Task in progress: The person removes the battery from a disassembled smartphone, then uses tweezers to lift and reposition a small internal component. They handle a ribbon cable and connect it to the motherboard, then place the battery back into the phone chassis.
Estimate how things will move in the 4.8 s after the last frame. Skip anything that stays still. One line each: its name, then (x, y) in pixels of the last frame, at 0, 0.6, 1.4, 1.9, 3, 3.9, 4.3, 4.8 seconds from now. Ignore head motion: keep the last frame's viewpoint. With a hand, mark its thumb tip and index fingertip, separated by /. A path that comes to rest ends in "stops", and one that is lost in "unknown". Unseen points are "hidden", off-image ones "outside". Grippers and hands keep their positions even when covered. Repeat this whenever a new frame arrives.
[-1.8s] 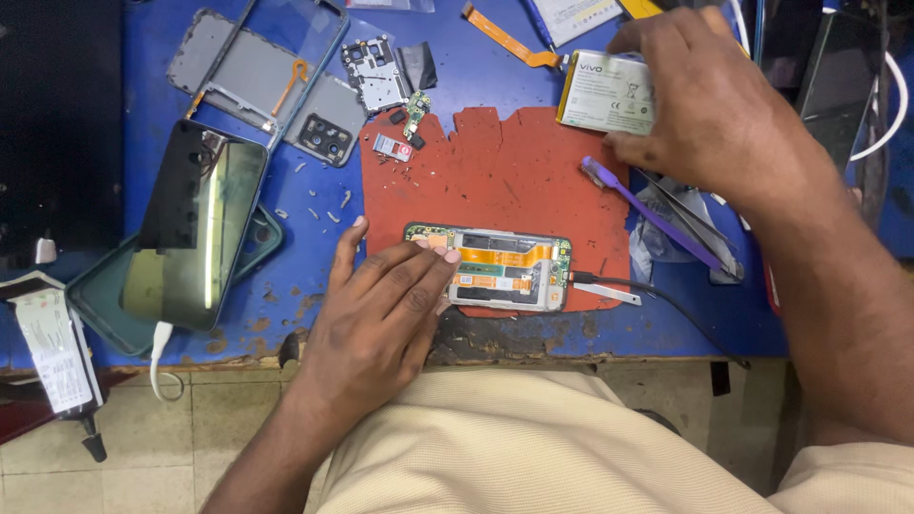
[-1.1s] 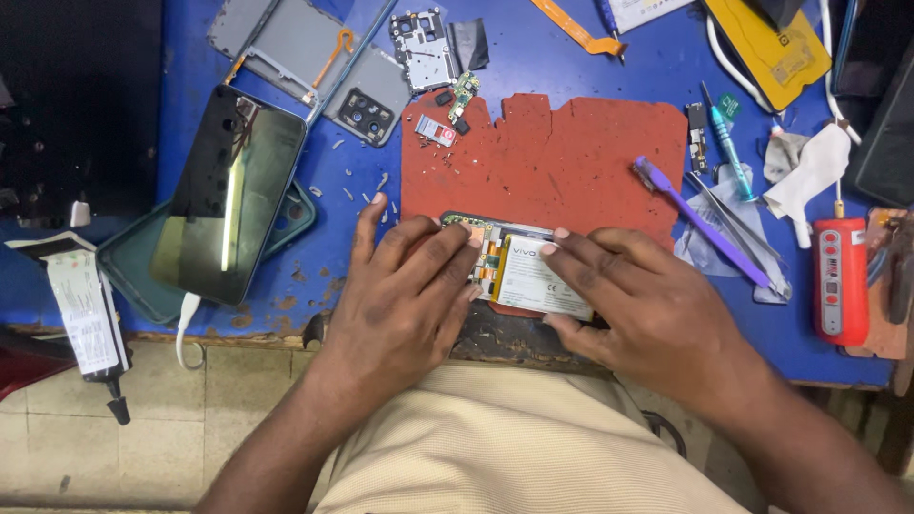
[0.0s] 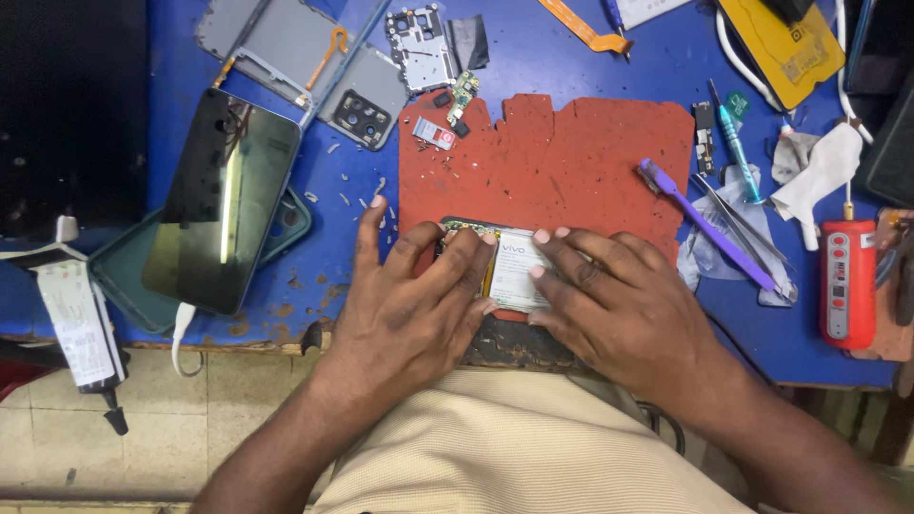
white Vivo phone battery: (540, 273) (536, 276) hidden hidden (546, 238) (552, 240) (547, 260) (553, 257)
open smartphone chassis: (520, 267) (519, 273) (529, 227) (529, 227) (538, 251) (539, 252) (533, 268) (536, 267)
left hand: (484, 305)/(483, 240) (481, 313)/(481, 241) (490, 239)/(495, 180) (460, 226)/(493, 173) (438, 253)/(483, 191) (436, 252)/(483, 197) (438, 263)/(485, 204) (438, 263)/(488, 196)
right hand: (536, 320)/(540, 274) (555, 329)/(552, 274) (590, 253)/(589, 230) (587, 252)/(588, 230) (613, 271)/(608, 237) (621, 276)/(609, 238) (625, 280)/(620, 235) (616, 276)/(611, 243)

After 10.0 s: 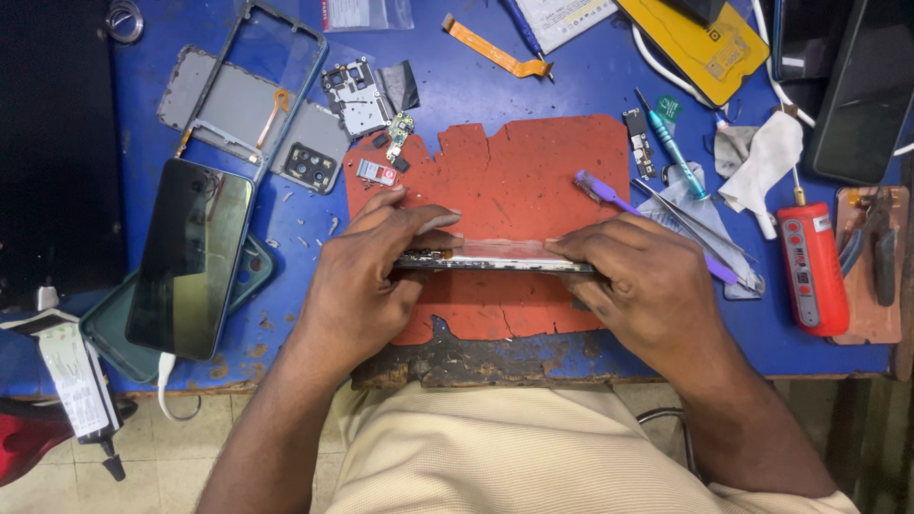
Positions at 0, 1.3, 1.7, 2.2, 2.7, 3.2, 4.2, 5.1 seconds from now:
white Vivo phone battery: (506, 250) (506, 249) (507, 250) (506, 251) (507, 251) (507, 252) (488, 279) (489, 283)
open smartphone chassis: (493, 261) (493, 262) (494, 263) (493, 263) (493, 263) (493, 264) (475, 279) (478, 281)
left hand: (407, 274)/(449, 211) (407, 273)/(449, 212) (409, 273)/(451, 212) (407, 273)/(449, 212) (407, 275)/(449, 213) (406, 275)/(448, 212) (441, 324)/(445, 247) (436, 298)/(425, 252)
right hand: (567, 280)/(560, 245) (568, 281)/(560, 245) (567, 281)/(559, 245) (567, 283)/(560, 248) (568, 283)/(561, 248) (570, 283)/(559, 247) (544, 334)/(546, 266) (549, 270)/(552, 253)

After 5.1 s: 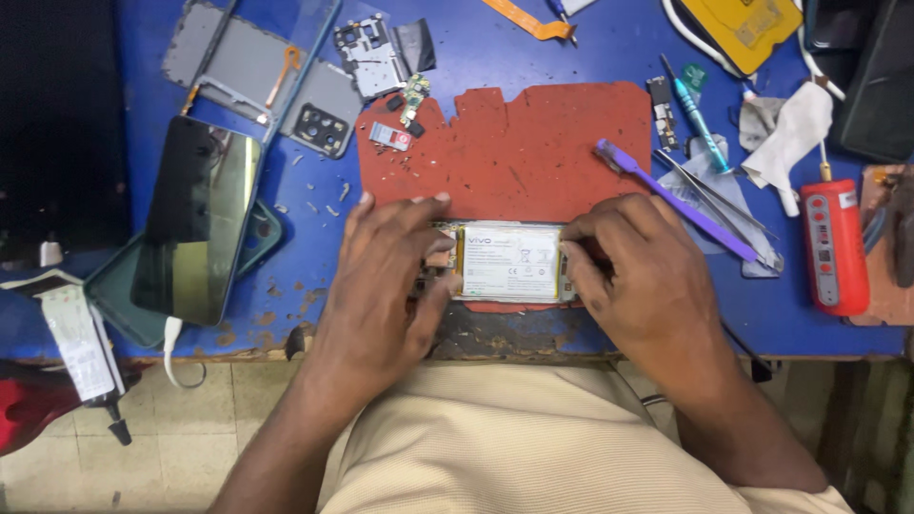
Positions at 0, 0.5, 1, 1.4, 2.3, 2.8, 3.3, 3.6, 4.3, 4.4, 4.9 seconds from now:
white Vivo phone battery: (510, 263) (510, 263) (510, 263) (502, 271) (563, 141) (521, 113) stops
black charging cable: (754, 360) (754, 360) (754, 360) (754, 360) (754, 360) (754, 360) (619, 265) (625, 264) (637, 263) (639, 264) (649, 263)
left hand: (453, 279)/(444, 230) (449, 245)/(445, 225) (454, 244)/(442, 223) (490, 321)/(483, 224) (485, 318)/(458, 199) (486, 317)/(467, 207) (559, 263)/(562, 238) (569, 243)/(575, 221) (563, 247)/(578, 225) (553, 247)/(572, 226) (557, 282)/(585, 236)
right hand: (571, 252)/(575, 235) (567, 255)/(574, 236) (566, 254)/(575, 238) (525, 255)/(522, 233) (594, 130)/(617, 102) (601, 130)/(608, 112) (603, 280)/(609, 249) (604, 281)/(613, 252) (605, 285)/(611, 259) stops

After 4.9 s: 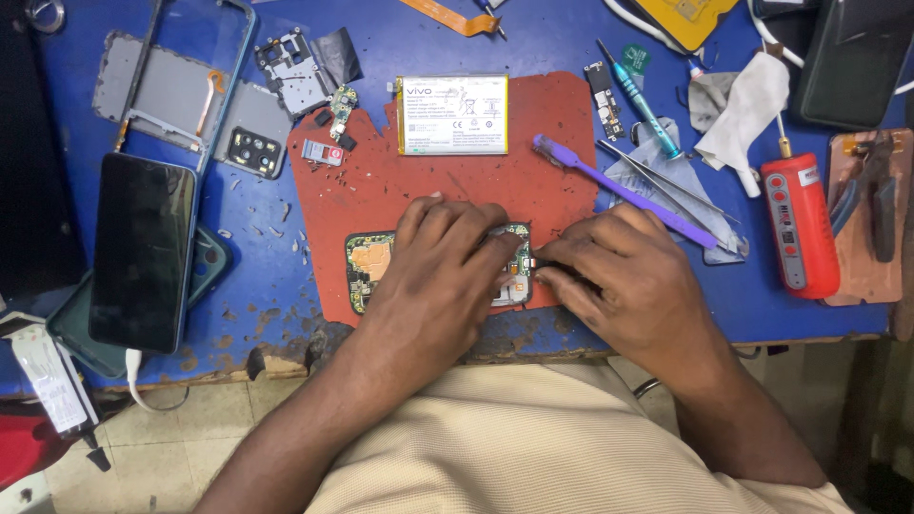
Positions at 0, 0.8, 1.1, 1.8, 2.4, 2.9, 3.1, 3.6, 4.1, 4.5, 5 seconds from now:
metal tweezers: (671, 197) (716, 161) (628, 188) (595, 161) (592, 160) (586, 164) (605, 165) (562, 298) (603, 277) (682, 323) (575, 360)
black charging cable: (548, 263) (549, 260) (549, 260) (549, 260) (549, 260) (549, 260) (549, 260) (536, 263) (580, 239) (684, 331) (684, 331)
left hand: (495, 279)/(516, 234) (499, 312)/(511, 225) (502, 315)/(499, 235) (506, 316)/(501, 245) (510, 315)/(497, 253) (508, 315)/(495, 254) (506, 318)/(496, 253) (503, 313)/(493, 250) (501, 316)/(498, 253) (509, 308)/(494, 240) (510, 304)/(493, 236)
right hand: (544, 282)/(549, 256) (683, 194)/(695, 168) (582, 227)/(594, 193) (555, 205)/(561, 179) (557, 203)/(558, 183) (550, 209)/(556, 184) (571, 202)/(580, 174) (542, 284)/(545, 254) (581, 258)/(589, 226) (621, 305)/(604, 289) (549, 317)/(548, 299)

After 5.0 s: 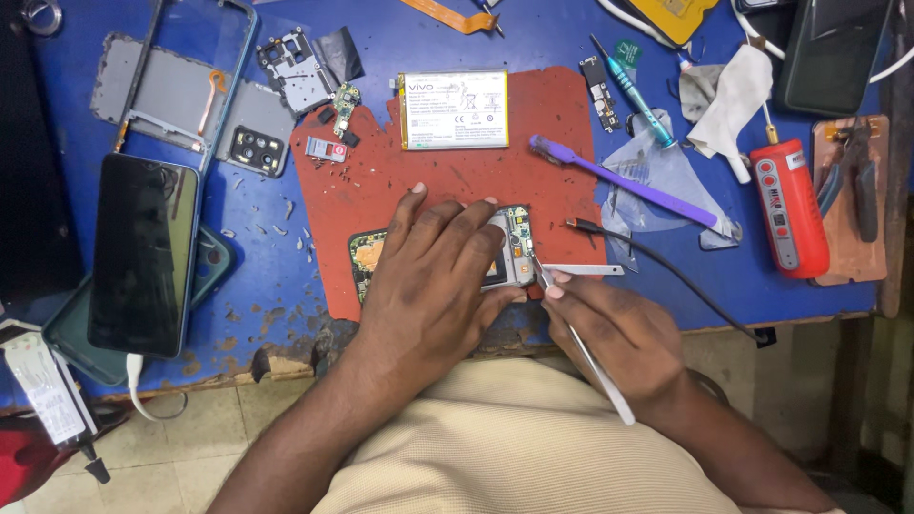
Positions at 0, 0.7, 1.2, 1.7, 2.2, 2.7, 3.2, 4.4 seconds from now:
metal tweezers: (584, 347) (604, 337) (605, 189) (584, 204) stops
small green charging circuit board: (521, 233) (524, 228) (521, 231) (519, 234) (494, 262) (479, 242) (501, 247) (497, 252)
left hand: (516, 297)/(497, 230) (512, 295)/(496, 223) (527, 252)/(525, 221) (522, 250)/(508, 233) (487, 278)/(485, 240) (458, 251)/(465, 227) (349, 134)/(341, 107) outside
right hand: (554, 309)/(553, 290) (565, 290)/(570, 276) (615, 221)/(619, 179) (543, 261)/(554, 221) (516, 277)/(517, 259) (503, 262)/(508, 245) (524, 263)/(532, 248) (523, 269)/(529, 255)

